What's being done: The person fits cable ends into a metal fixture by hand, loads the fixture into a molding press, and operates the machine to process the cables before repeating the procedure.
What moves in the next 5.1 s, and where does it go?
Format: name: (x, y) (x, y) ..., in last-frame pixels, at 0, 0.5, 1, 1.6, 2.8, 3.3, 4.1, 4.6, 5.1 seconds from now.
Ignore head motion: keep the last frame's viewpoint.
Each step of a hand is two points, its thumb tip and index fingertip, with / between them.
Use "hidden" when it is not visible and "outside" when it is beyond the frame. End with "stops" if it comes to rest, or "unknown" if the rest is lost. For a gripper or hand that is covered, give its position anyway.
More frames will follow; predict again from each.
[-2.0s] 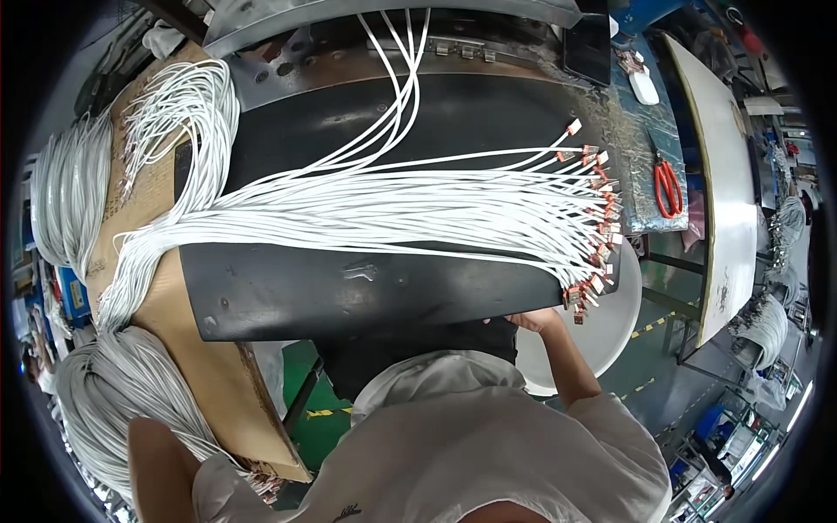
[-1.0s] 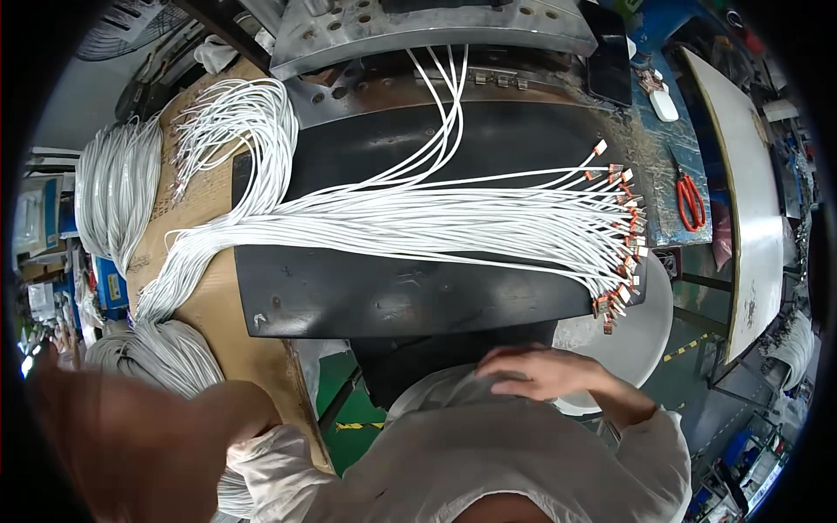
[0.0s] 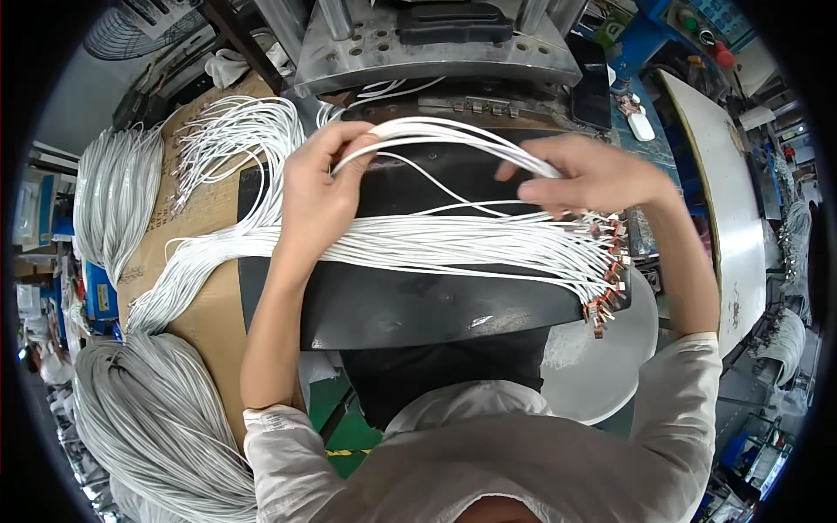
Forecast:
metal fixture bar: (477, 106) (477, 106) (477, 106) (479, 127) (505, 125) (504, 128) (506, 150) stops
metal fixture bar: hidden hidden hidden hidden hidden hidden hidden (469, 101) (488, 107)
bunch of four white cables: (327, 115) (327, 115) (327, 115) (327, 115) (327, 115) (327, 115) (341, 122) (328, 159) hidden
bunch of four white cables: (438, 131) (460, 183) (584, 216) (464, 283) (482, 286) (486, 285) (505, 263) stops
left hand: (392, 164)/(388, 156) (416, 183)/(417, 189) (600, 194)/(599, 210) (496, 183)/(499, 176) (498, 180)/(495, 181) (501, 166)/(504, 189) (447, 85)/(441, 70) (268, 148)/(279, 130) (441, 246)/(441, 203)
right hand: (527, 197)/(517, 189) (514, 211)/(508, 202) (622, 108)/(582, 117) (501, 143)/(510, 128) (519, 162)/(514, 147) (520, 164)/(516, 144) (483, 37)/(481, 21) (530, 97)/(532, 89) (583, 154)/(581, 150)

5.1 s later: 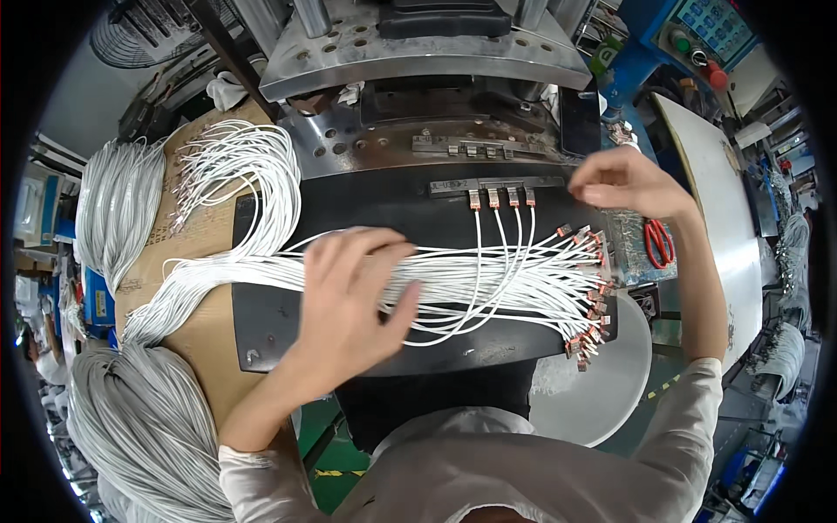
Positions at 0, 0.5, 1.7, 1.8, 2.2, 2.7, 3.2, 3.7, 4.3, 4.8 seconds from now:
metal fixture bar: (494, 186) (460, 157) hidden hidden hidden hidden hidden hidden hidden hidden
bunch of four white cables: (484, 298) (483, 213) (435, 206) (435, 206) (435, 206) (435, 206) (307, 141) (306, 182) stops
bunch of four white cables: hidden hidden hidden hidden hidden hidden hidden (424, 223) (439, 195) (551, 232)
left hand: (420, 283)/(419, 242) (522, 269)/(494, 253) (392, 457)/(425, 420) (393, 429)/(411, 406) (347, 378)/(351, 362) (410, 431)/(420, 415) (344, 189)/(356, 157) (398, 236)/(385, 227) (375, 212)/(379, 205) (554, 256)/(537, 280)
right hand: (566, 186)/(566, 182) (507, 153)/(492, 142) (561, 460)/(511, 441) (531, 429)/(507, 413) (543, 361)/(520, 350) (487, 397)/(465, 391) (478, 240)/(473, 228) (468, 227)/(474, 222) (514, 239)/(522, 225) (636, 193)/(618, 197)

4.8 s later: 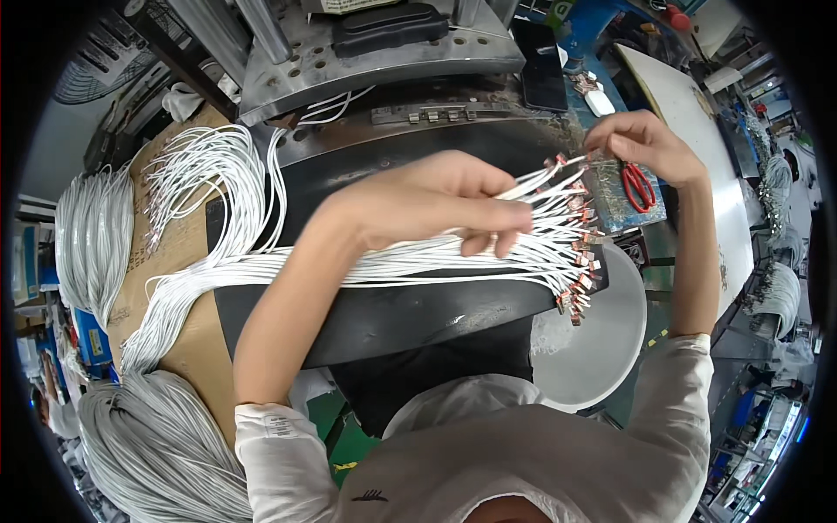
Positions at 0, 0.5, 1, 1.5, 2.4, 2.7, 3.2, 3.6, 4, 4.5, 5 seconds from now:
metal fixture bar: (434, 114) (429, 115) (424, 114) (427, 122) (445, 132) (443, 144) (443, 160) (455, 146) stops
bunch of four white cables: (276, 177) (276, 177) (276, 177) (276, 177) (276, 177) (276, 177) (276, 177) (272, 163) (284, 141) (265, 140) hidden
bunch of four white cables: (526, 186) (406, 299) (429, 283) (425, 282) (438, 293) (439, 294) (445, 294) (461, 261) (461, 261) (461, 261) (470, 183)
left hand: (530, 207)/(517, 234) (453, 174)/(461, 181) (435, 191)/(434, 178) (436, 185)/(432, 175) (458, 186)/(459, 190) (455, 179)/(459, 181) (448, 177)/(450, 187) (407, 127)/(394, 110) (399, 87)/(393, 78) (192, 194)/(182, 178) (499, 244)/(482, 201)
right hand: (608, 139)/(591, 146) (452, 121)/(461, 101) (438, 128)/(440, 139) (442, 137)/(439, 159) (466, 165)/(458, 161) (468, 177)/(459, 163) (473, 179)/(461, 159) (452, 91)/(444, 67) (426, 33)/(426, 19) (470, 97)/(470, 86) (518, 136)/(509, 123)

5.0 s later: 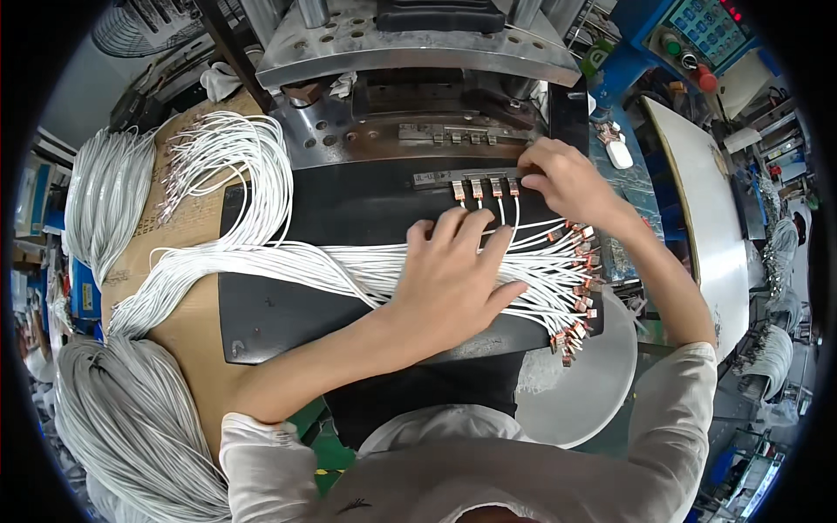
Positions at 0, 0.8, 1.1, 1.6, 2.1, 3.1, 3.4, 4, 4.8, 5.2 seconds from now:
bunch of four white cables: (487, 216) (418, 203) (422, 197) (308, 172) stops
bunch of four white cables: hidden hidden hidden hidden hidden hidden (431, 238) (433, 202) (496, 268) (444, 298)
left hand: (506, 279)/(497, 235) (446, 130)/(428, 134) (457, 121)/(432, 118) (347, 391)/(374, 400) (333, 372)/(345, 378) (370, 218)/(380, 195) (398, 249)/(389, 233) (381, 221)/(381, 204) (545, 211)/(541, 235) (489, 218)/(490, 244)
right hand: (539, 177)/(532, 163) (475, 62)/(479, 46) (462, 73)/(466, 51) (523, 381)/(494, 380) (535, 356)/(504, 363) (480, 207)/(466, 188) (474, 211)/(463, 193) (494, 235)/(496, 215) (529, 160)/(491, 173) (493, 118)/(456, 148)

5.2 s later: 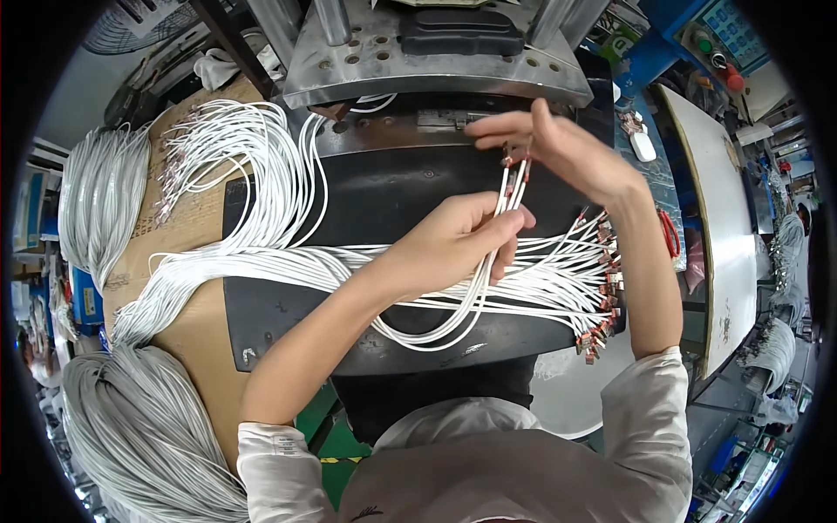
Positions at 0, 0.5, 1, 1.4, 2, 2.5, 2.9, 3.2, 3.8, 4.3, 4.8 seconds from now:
metal fixture bar: (460, 120) (479, 149) (500, 138) (507, 144) (504, 154) (506, 167) (496, 166) (506, 170) (506, 170) (506, 170) (473, 168)
bunch of four white cables: (314, 163) (314, 163) (314, 163) (314, 163) (314, 163) (314, 163) (314, 163) (317, 133) (348, 142) hidden hidden
bunch of four white cables: (471, 301) (460, 319) (466, 323) (468, 320) (477, 319) (494, 316) (497, 310) (499, 301) (499, 301) (499, 301) (488, 185)
left hand: (520, 214)/(519, 241) (504, 200)/(505, 202) (509, 222)/(501, 210) (509, 213)/(503, 217) (510, 214)/(500, 214) (510, 219)/(504, 216) (492, 206)/(479, 201) (446, 115)/(445, 87) (345, 160)/(337, 160) (438, 254)/(427, 217) (546, 249)/(513, 219)
right hand: (528, 106)/(481, 136) (507, 173)/(516, 154) (515, 151)/(502, 169) (527, 158)/(510, 171) (525, 171)/(510, 176) (517, 199)/(508, 174) (512, 183)/(498, 154) (501, 70)/(502, 49) (515, 80)/(520, 69) (552, 162)/(546, 148) (530, 162)/(513, 150)

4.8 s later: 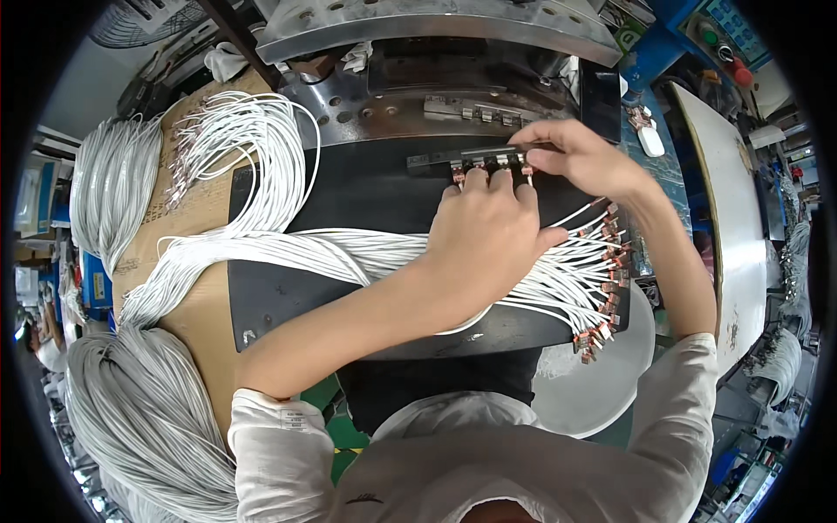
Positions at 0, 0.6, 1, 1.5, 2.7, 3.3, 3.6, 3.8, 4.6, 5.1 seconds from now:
bunch of four white cables: (492, 177) (444, 184) (435, 62) (464, 189) (421, 120) (329, 137) stops
bunch of four white cables: hidden hidden hidden hidden hidden (436, 248) (429, 182) (486, 274) (586, 212) (617, 231)
left hand: (547, 240)/(514, 209) (471, 98)/(450, 107) (489, 131)/(460, 109) (340, 362)/(360, 345) (409, 181)/(404, 154) (405, 257)/(413, 235) (332, 173)/(330, 157) (404, 228)/(403, 211) (538, 226)/(530, 219) (630, 245)/(625, 244)
right hand: (533, 153)/(516, 141) (514, 34)/(511, 19) (501, 86)/(496, 60) (559, 351)/(528, 334) (510, 209)/(501, 160) (509, 221)/(490, 186) (521, 277)/(501, 227) (548, 280)/(524, 224) (657, 208)/(650, 209) (685, 199)/(647, 179)

